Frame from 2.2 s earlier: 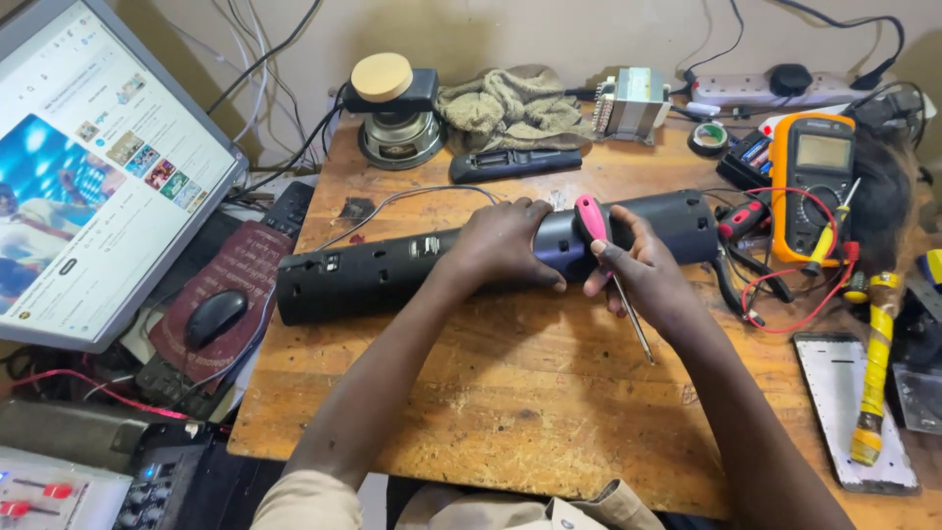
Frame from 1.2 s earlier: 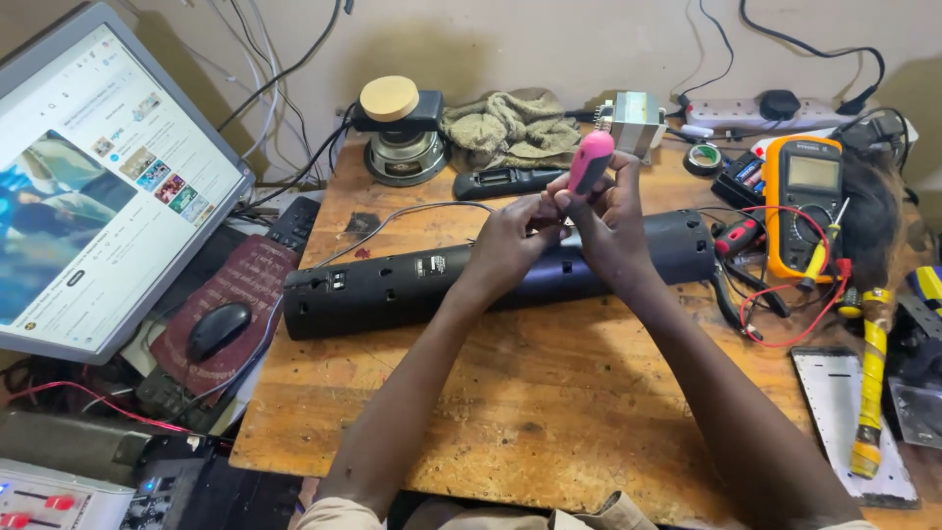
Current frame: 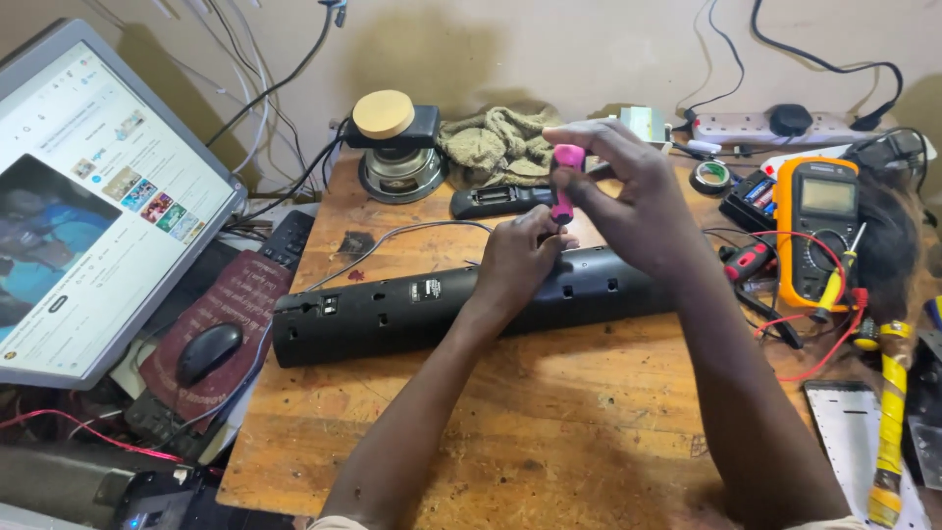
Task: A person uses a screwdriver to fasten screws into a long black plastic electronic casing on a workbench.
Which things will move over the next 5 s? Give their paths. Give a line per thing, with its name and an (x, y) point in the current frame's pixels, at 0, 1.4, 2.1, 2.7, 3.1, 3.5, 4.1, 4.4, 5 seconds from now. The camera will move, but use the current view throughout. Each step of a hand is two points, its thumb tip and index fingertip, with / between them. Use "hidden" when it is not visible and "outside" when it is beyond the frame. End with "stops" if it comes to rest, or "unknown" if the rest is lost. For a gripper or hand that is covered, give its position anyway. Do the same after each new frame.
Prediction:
pink-handled screwdriver: (564, 197) (573, 214) (575, 217) (574, 219) (574, 217) (580, 223) (582, 220) (601, 269) (644, 283)
left hand: (571, 238)/(557, 236) (569, 250)/(560, 250) (572, 252)/(561, 255) (577, 253)/(554, 253) (561, 250)/(570, 249) (574, 256)/(561, 256) (566, 310)/(544, 255) (573, 324)/(536, 249) (574, 326)/(539, 245)
right hand: (553, 174)/(551, 139) (566, 179)/(589, 162) (545, 190)/(570, 181) (548, 193)/(619, 184) (573, 189)/(578, 162) (555, 213)/(557, 176) (562, 210)/(614, 191) (578, 293)/(593, 264) (644, 284)/(666, 272)

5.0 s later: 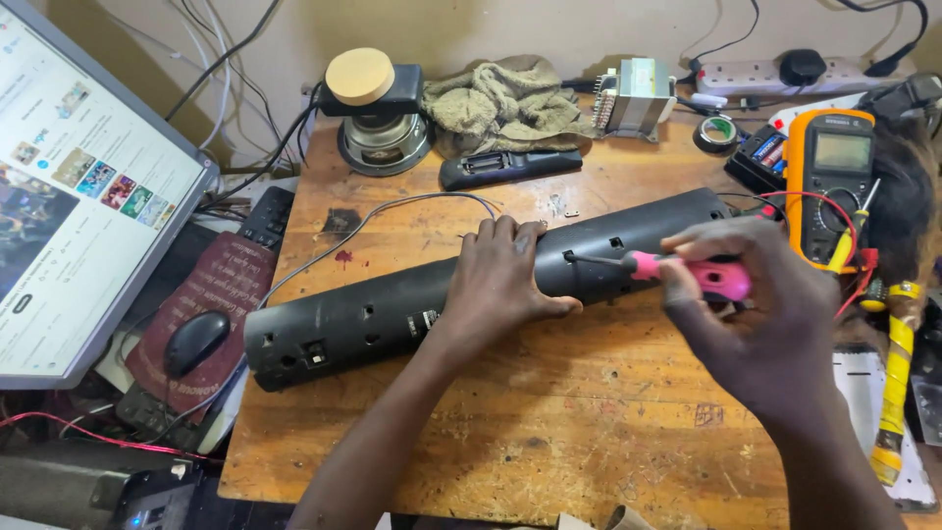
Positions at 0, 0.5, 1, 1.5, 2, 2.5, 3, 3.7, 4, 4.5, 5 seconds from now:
long black plastic speaker casing: (492, 284) (479, 288) (461, 302) (468, 320) (469, 323) (471, 321) (487, 333) (490, 360) (492, 352) (493, 345) (492, 322)
pink-handled screwdriver: (662, 269) (604, 265) (622, 321) (627, 352) (632, 357) (636, 291) (630, 302) (603, 337) (604, 311) (600, 309) (551, 328)
left hand: (579, 307)/(538, 220) (577, 293)/(528, 228) (574, 307)/(511, 240) (582, 330)/(524, 256) (588, 330)/(529, 255) (572, 340)/(525, 272) (575, 350)/(537, 295) (598, 329)/(592, 327) (596, 320)/(604, 305) (572, 316)/(584, 310) (450, 385)/(447, 283)
right hand: (663, 271)/(688, 257) (594, 277)/(610, 253) (632, 345)/(653, 307) (635, 388)/(666, 330) (632, 371)/(662, 314) (616, 282)/(663, 267) (614, 303)/(642, 265) (602, 336)/(586, 294) (584, 265)/(627, 260) (591, 289)/(617, 271) (528, 305)/(566, 280)

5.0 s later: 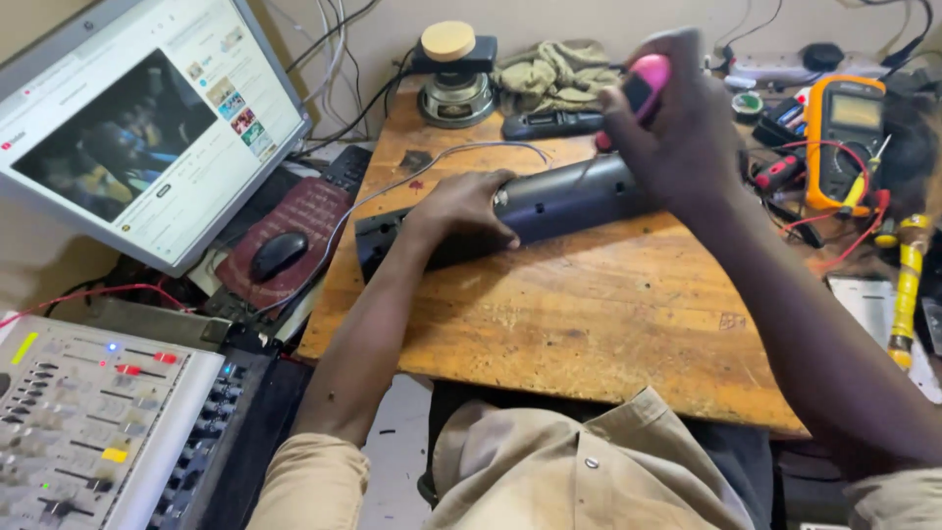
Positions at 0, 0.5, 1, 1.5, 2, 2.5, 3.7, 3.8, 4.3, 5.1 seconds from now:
pink-handled screwdriver: (621, 118) (573, 141) (552, 156) (557, 172) stops
left hand: (515, 247)/(517, 175) (529, 245)/(523, 172) (556, 193)/(546, 172) (561, 202)/(559, 201) (564, 209)/(557, 203) (560, 202)/(569, 200) (561, 210)/(567, 196) (564, 216)/(556, 201) (569, 212)/(559, 207) (568, 209)/(561, 201)
right hand: (606, 99)/(637, 71) (555, 124)/(581, 103) (517, 145)/(548, 125) (547, 160)/(551, 138) (570, 157)/(551, 141) (567, 140)/(549, 121) (552, 137)/(580, 137) (530, 138)/(585, 144) (544, 143)/(588, 136) (535, 148)/(569, 95)

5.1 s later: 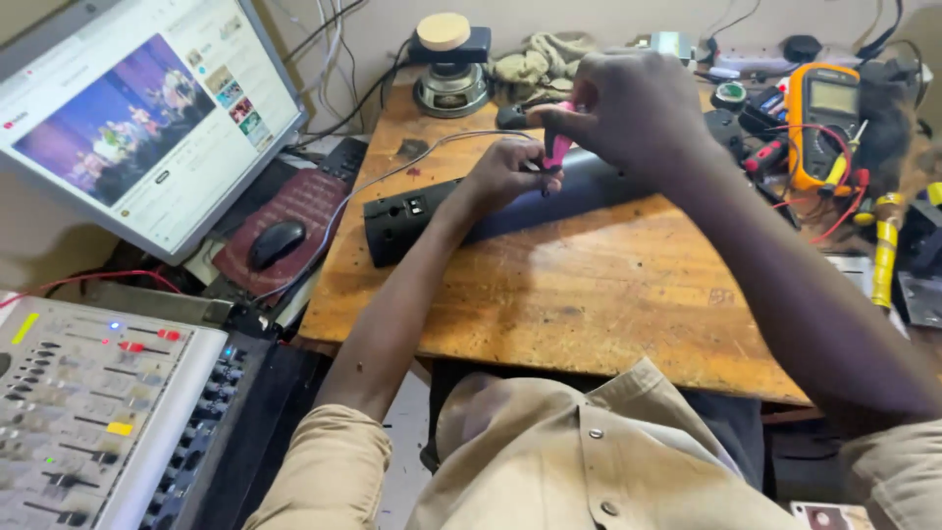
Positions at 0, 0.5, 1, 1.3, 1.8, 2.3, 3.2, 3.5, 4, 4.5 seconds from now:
right hand: (535, 119)/(567, 68) (536, 106)/(561, 101) (556, 120)/(541, 113) (552, 134)/(563, 122) (555, 127)/(571, 109) (553, 124)/(566, 108) (534, 117)/(576, 111) (565, 135)/(548, 117) (556, 127)/(551, 104) (536, 141)/(562, 117)

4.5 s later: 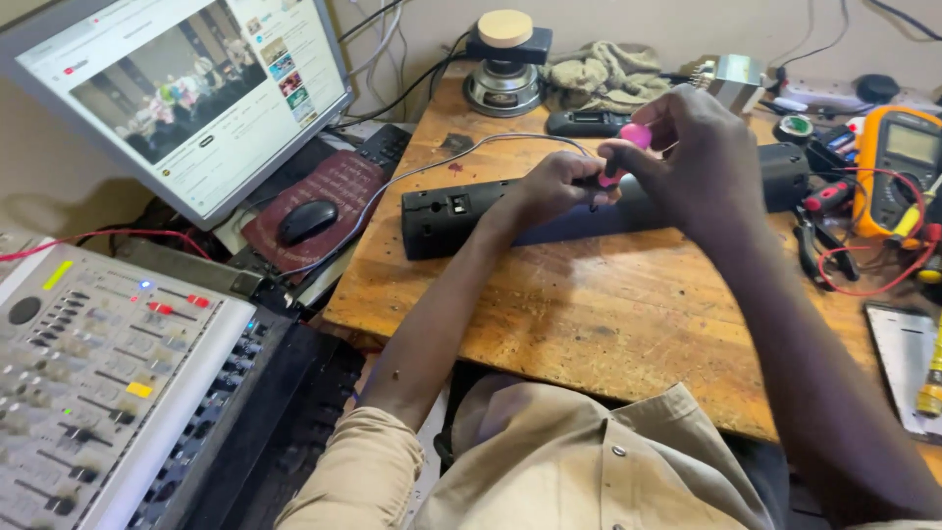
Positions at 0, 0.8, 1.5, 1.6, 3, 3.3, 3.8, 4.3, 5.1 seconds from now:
pink-handled screwdriver: (615, 165) (616, 164) (611, 170) (610, 170) (619, 173) (626, 146) (605, 114) (602, 117) (596, 114)
left hand: (614, 204)/(614, 196) (608, 205)/(617, 194) (614, 205)/(611, 198) (611, 204)/(611, 197) (609, 215)/(607, 204) (610, 184)/(611, 179) (602, 157)/(607, 157) (604, 160)/(592, 160) (588, 158)/(595, 163)
right hand: (609, 155)/(642, 133) (627, 157)/(617, 122) (635, 161)/(605, 126) (640, 160)/(600, 128) (614, 159)/(619, 132) (624, 124)/(649, 99) (594, 81)/(616, 54) (579, 84)/(632, 70) (583, 81)/(621, 64)

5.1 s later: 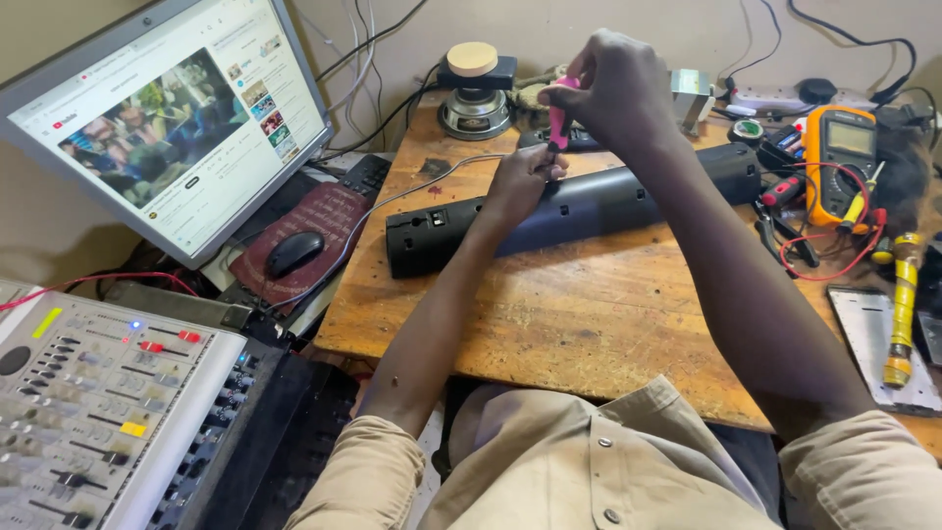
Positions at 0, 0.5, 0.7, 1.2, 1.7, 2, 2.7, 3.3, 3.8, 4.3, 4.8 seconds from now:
right hand: (542, 99)/(575, 83) (537, 91)/(580, 88) (550, 98)/(554, 88) (550, 96)/(560, 76) (551, 99)/(568, 88) (543, 96)/(583, 100) unknown

